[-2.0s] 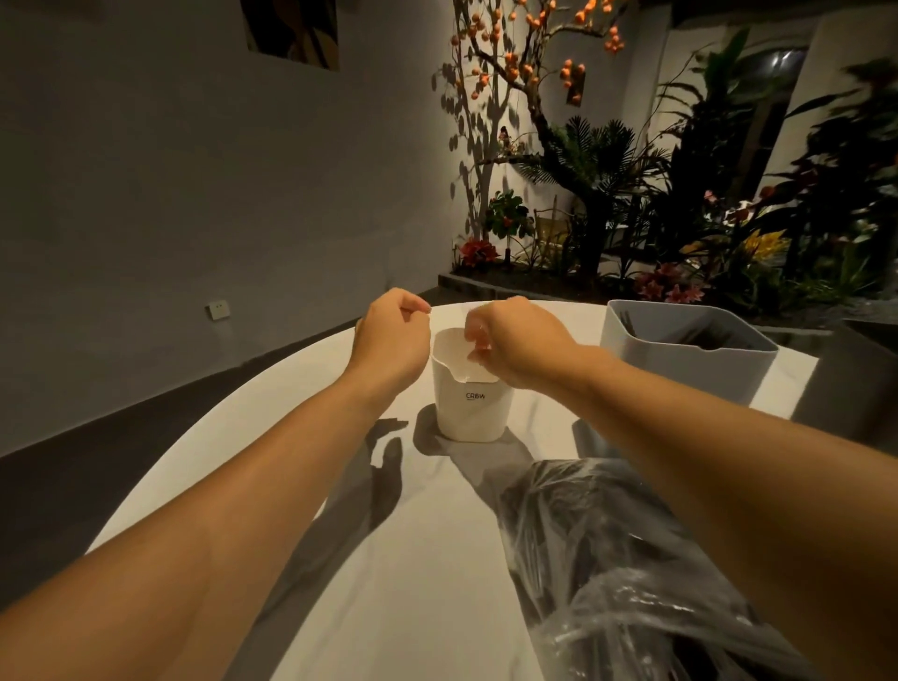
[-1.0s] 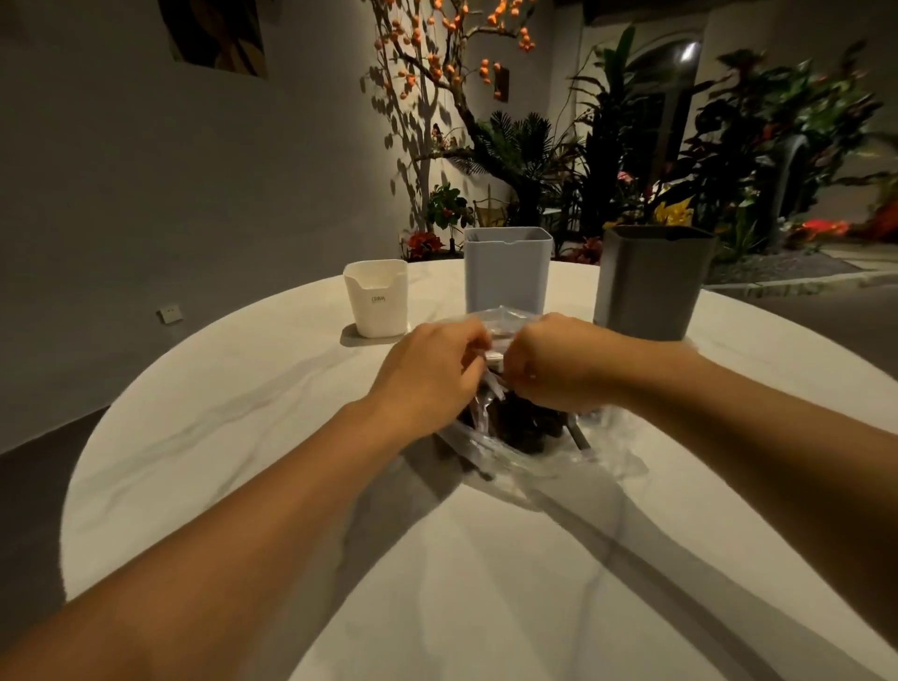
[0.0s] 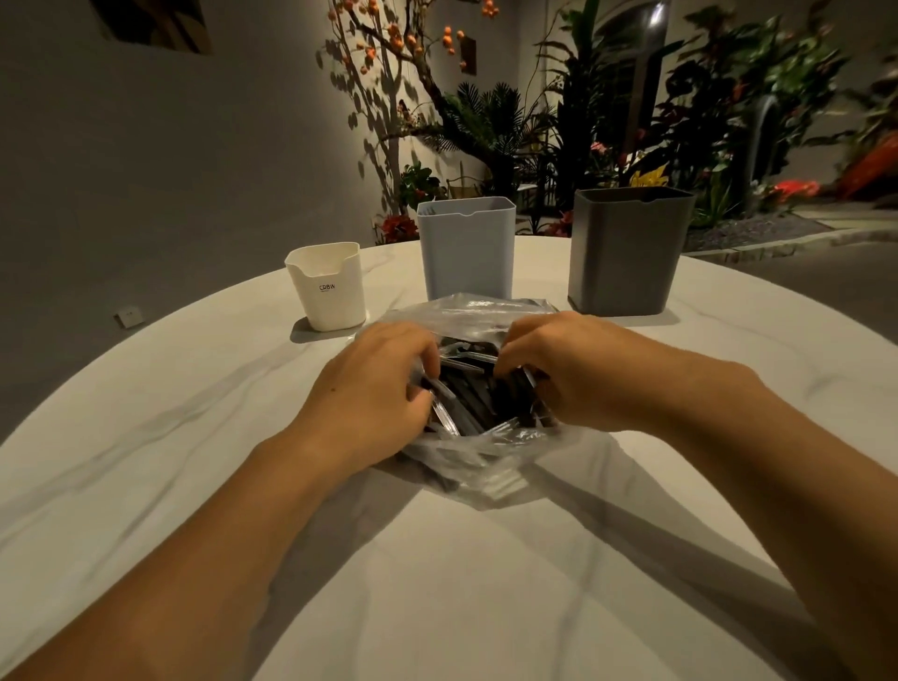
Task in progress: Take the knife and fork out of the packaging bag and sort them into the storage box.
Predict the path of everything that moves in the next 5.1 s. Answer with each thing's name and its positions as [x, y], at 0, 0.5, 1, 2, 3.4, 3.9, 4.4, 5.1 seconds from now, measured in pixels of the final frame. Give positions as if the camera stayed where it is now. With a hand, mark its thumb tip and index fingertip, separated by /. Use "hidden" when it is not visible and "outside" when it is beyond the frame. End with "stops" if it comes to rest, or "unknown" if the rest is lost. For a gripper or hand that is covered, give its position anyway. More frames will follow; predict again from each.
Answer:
pair of dark plastic forks: hidden hidden hidden hidden [395, 290] [421, 287] [447, 278] [462, 149]
left hand: [420, 388]/[437, 374] [426, 378]/[449, 358] [443, 391]/[464, 370] [453, 426]/[452, 368] [408, 285]/[439, 297] [435, 301]/[437, 348] [466, 267]/[475, 283] [422, 82]/[467, 138]
right hand: [528, 398]/[484, 375] [498, 425]/[458, 403] [480, 415]/[455, 398] [464, 402]/[434, 355] [466, 316]/[450, 310] [480, 314]/[464, 290] [480, 248]/[470, 222] [509, 84]/[488, 23]

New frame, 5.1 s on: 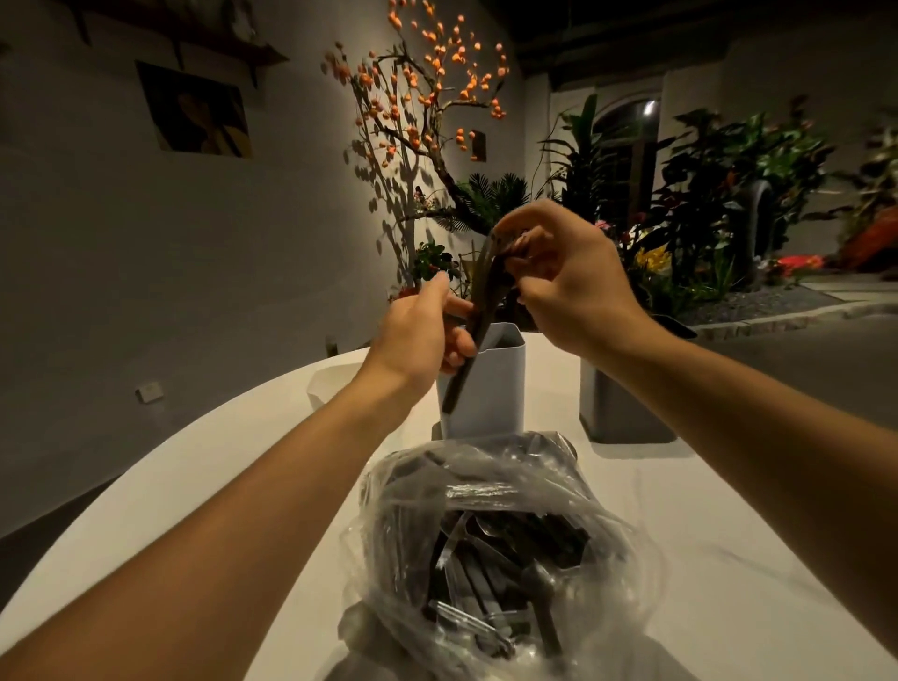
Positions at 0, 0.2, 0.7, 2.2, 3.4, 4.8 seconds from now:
clear plastic bag of cutlery: [498, 562] [498, 562] [498, 562] [483, 555] [485, 573] [483, 610]
pair of dark plastic forks: [474, 326] [486, 267] hidden hidden hidden hidden
bunch of clear plastic spoons: hidden hidden hidden hidden [454, 559] [498, 534]
left hand: [438, 274]/[479, 315] [440, 235]/[495, 278] [419, 277]/[436, 304] [444, 575]/[459, 531] [416, 530]/[436, 527] [490, 564]/[501, 495]
right hand: [516, 273]/[497, 229] [497, 215]/[500, 189] [501, 330]/[482, 296] [499, 598]/[447, 561] [461, 562]/[477, 536] [479, 548]/[484, 552]

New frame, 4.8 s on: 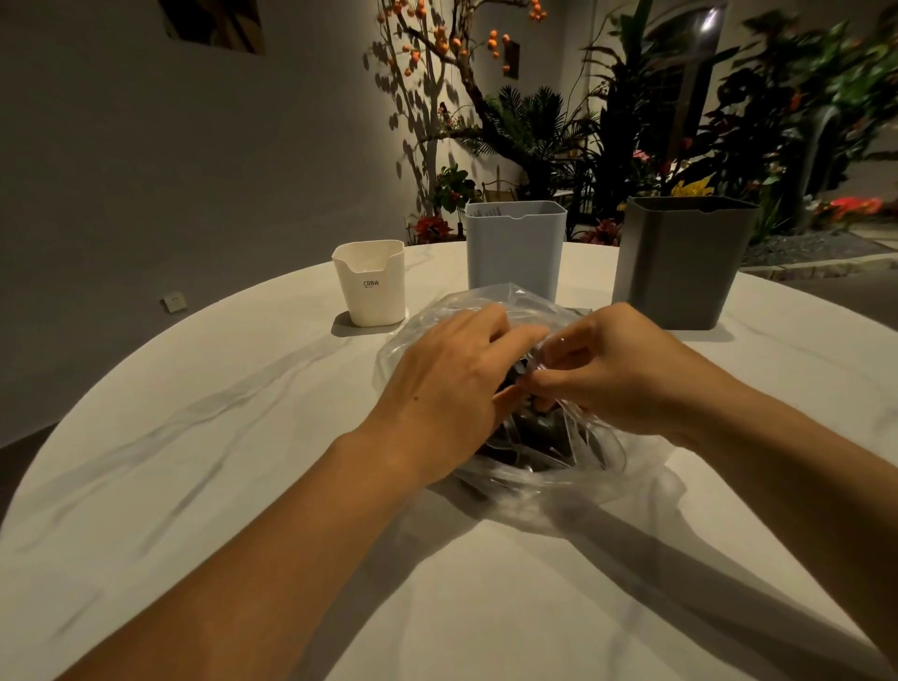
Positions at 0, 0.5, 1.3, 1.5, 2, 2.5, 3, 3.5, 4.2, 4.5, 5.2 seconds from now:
single dark plastic fork: hidden hidden [505, 343] [490, 319] [484, 314] [484, 372] [481, 386] [482, 385] [512, 399] [507, 402] [504, 404]
bunch of clear plastic spoons: [533, 372] [513, 348] [532, 337] [525, 348] [516, 378] [495, 325] [485, 322] [481, 323] [501, 317] [525, 313] [509, 320]
left hand: [523, 399]/[540, 331] [517, 365]/[516, 328] [514, 309]/[495, 297] [480, 261]/[464, 255] [411, 256]/[432, 255] [444, 281]/[475, 305] [450, 302]/[468, 313] [468, 306]/[486, 312] [526, 327]/[538, 311] [515, 336]/[529, 304] [498, 301]/[533, 303]
right hand: [516, 375]/[520, 382] [521, 344]/[504, 343] [547, 298]/[532, 308] [555, 296]/[541, 302] [536, 328]/[531, 325] [570, 294]/[559, 287] [551, 294]/[574, 275] [497, 355]/[478, 330] [517, 272]/[517, 243] [525, 253]/[523, 249] [505, 300]/[518, 297]

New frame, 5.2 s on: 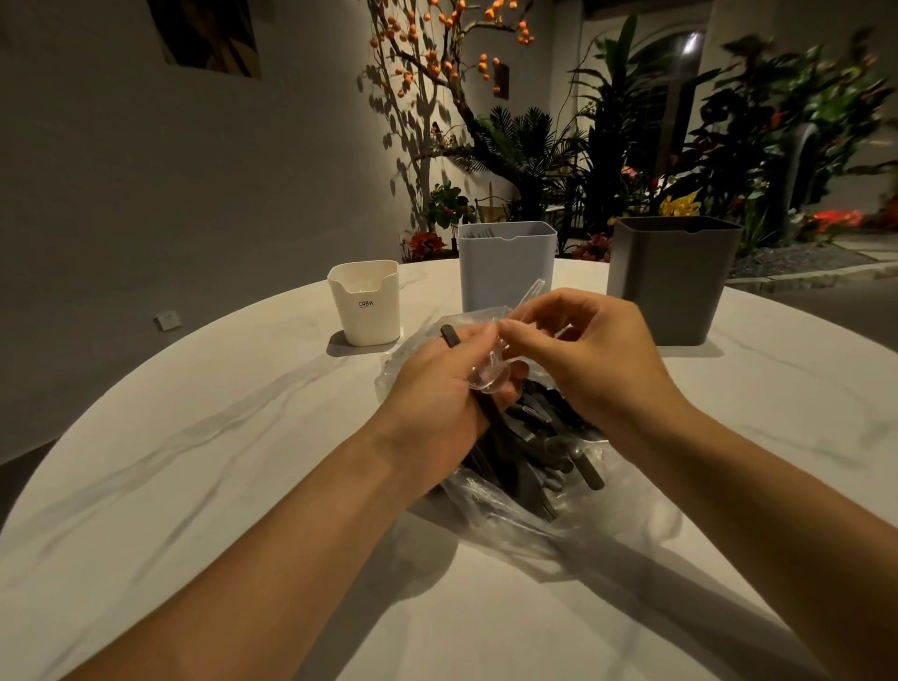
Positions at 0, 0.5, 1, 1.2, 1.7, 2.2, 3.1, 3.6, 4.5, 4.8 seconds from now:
single dark plastic fork: [498, 425] [474, 398] [489, 390] [490, 398] [549, 323] [541, 321] [518, 255] [529, 162] [514, 216] hidden
bunch of clear plastic spoons: [502, 341] [462, 318] [415, 290] [416, 290] [467, 332] [497, 334] [458, 243] [483, 155] [477, 200] [469, 195]
left hand: [491, 324]/[525, 324] [468, 326]/[470, 293] [425, 303]/[426, 274] [424, 299]/[403, 267] [482, 341]/[490, 328] [512, 329]/[543, 338] [468, 229]/[498, 240] [496, 150]/[511, 156] [483, 194]/[493, 203] [476, 195]/[491, 203]
right hand: [497, 323]/[510, 320] [455, 410]/[458, 418] [487, 411]/[501, 441] [499, 407]/[498, 448] [538, 312]/[505, 348] [521, 319]/[522, 307] [525, 245]/[512, 237] [543, 147]/[534, 150] [516, 202]/[509, 160] [516, 198]/[515, 200]

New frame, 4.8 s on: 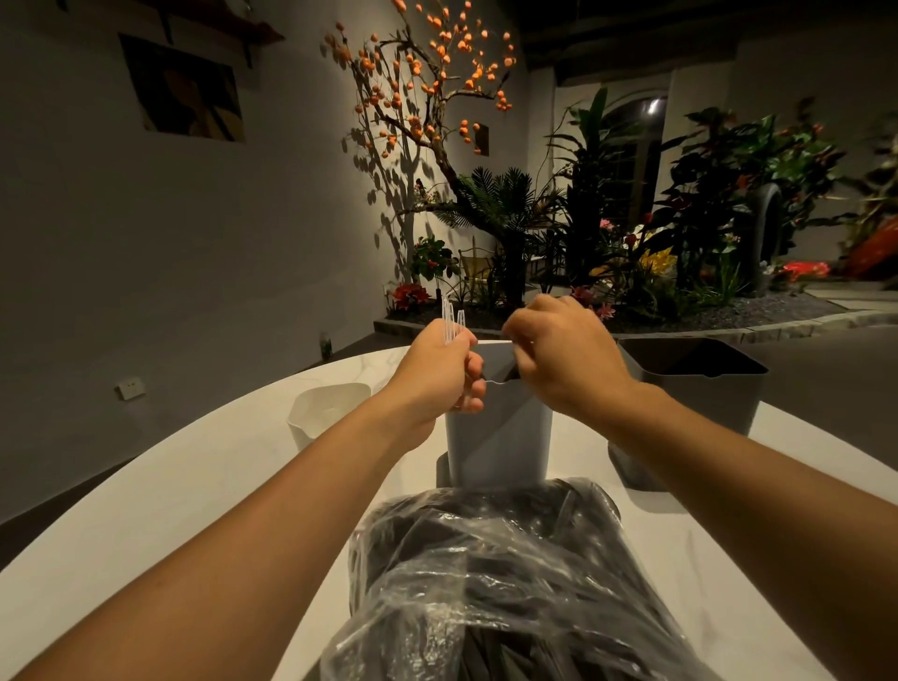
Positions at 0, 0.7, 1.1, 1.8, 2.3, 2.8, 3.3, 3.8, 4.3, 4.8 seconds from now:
clear plastic bag of cutlery: [505, 597] [505, 597] [505, 597] [505, 597] [505, 597] [505, 597] [517, 597] [501, 608] [509, 634] [506, 647]
bunch of clear plastic spoons: [453, 334] [338, 345] [322, 369] [328, 374] hidden hidden hidden hidden hidden hidden
left hand: [462, 334]/[479, 344] [345, 328]/[394, 331] [298, 355]/[325, 365] [332, 382]/[335, 382] [277, 386]/[303, 368] [373, 404]/[386, 414] outside/[521, 587] [430, 634]/[456, 639] outside outside/[511, 616]
right hand: [508, 335]/[506, 332] [361, 366]/[359, 377] [351, 374]/[342, 372] [318, 373]/[314, 344] [347, 382]/[331, 382] [395, 456]/[412, 472] [595, 671]/[540, 616] outside/[447, 652] outside outside/[485, 653]

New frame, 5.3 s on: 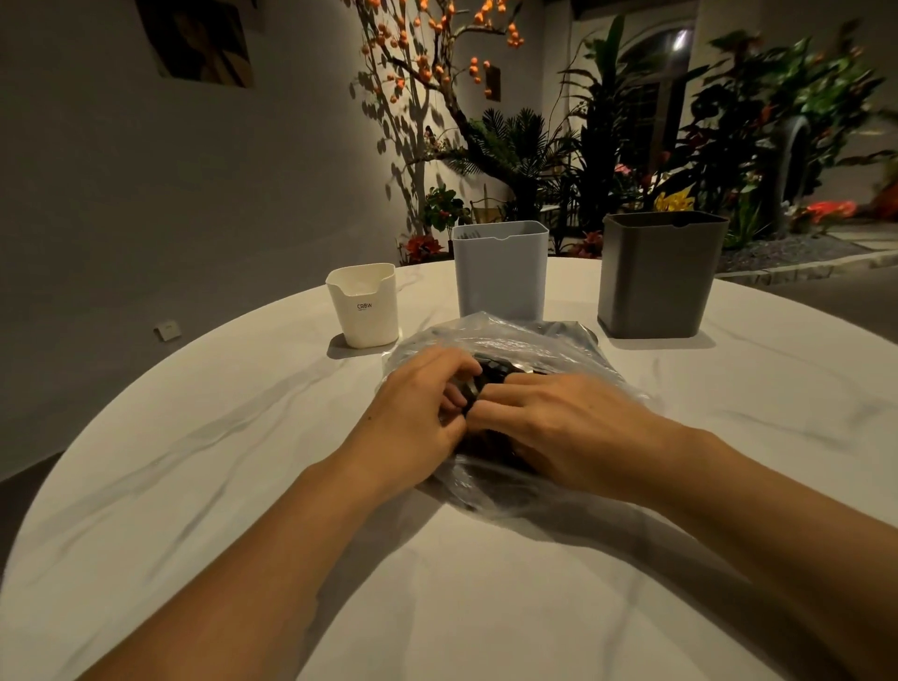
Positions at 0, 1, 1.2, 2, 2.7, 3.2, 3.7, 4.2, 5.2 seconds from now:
bunch of dark plastic forks: hidden [474, 389] [496, 368] [427, 316] [434, 323] [472, 334] [483, 282] [515, 170] hidden
left hand: [476, 413]/[486, 369] [498, 407]/[504, 350] [489, 385]/[505, 350] [408, 292]/[437, 298] [432, 307]/[452, 318] [505, 349]/[485, 323] [493, 238]/[518, 281] [475, 108]/[516, 155] [441, 135]/[466, 182]
right hand: [497, 481]/[460, 431] [491, 422]/[464, 370] [479, 378]/[477, 344] [515, 332]/[470, 351] [506, 348]/[489, 325] [510, 332]/[501, 317] [512, 229]/[501, 186] [541, 114]/[526, 51] [542, 187]/[516, 182]

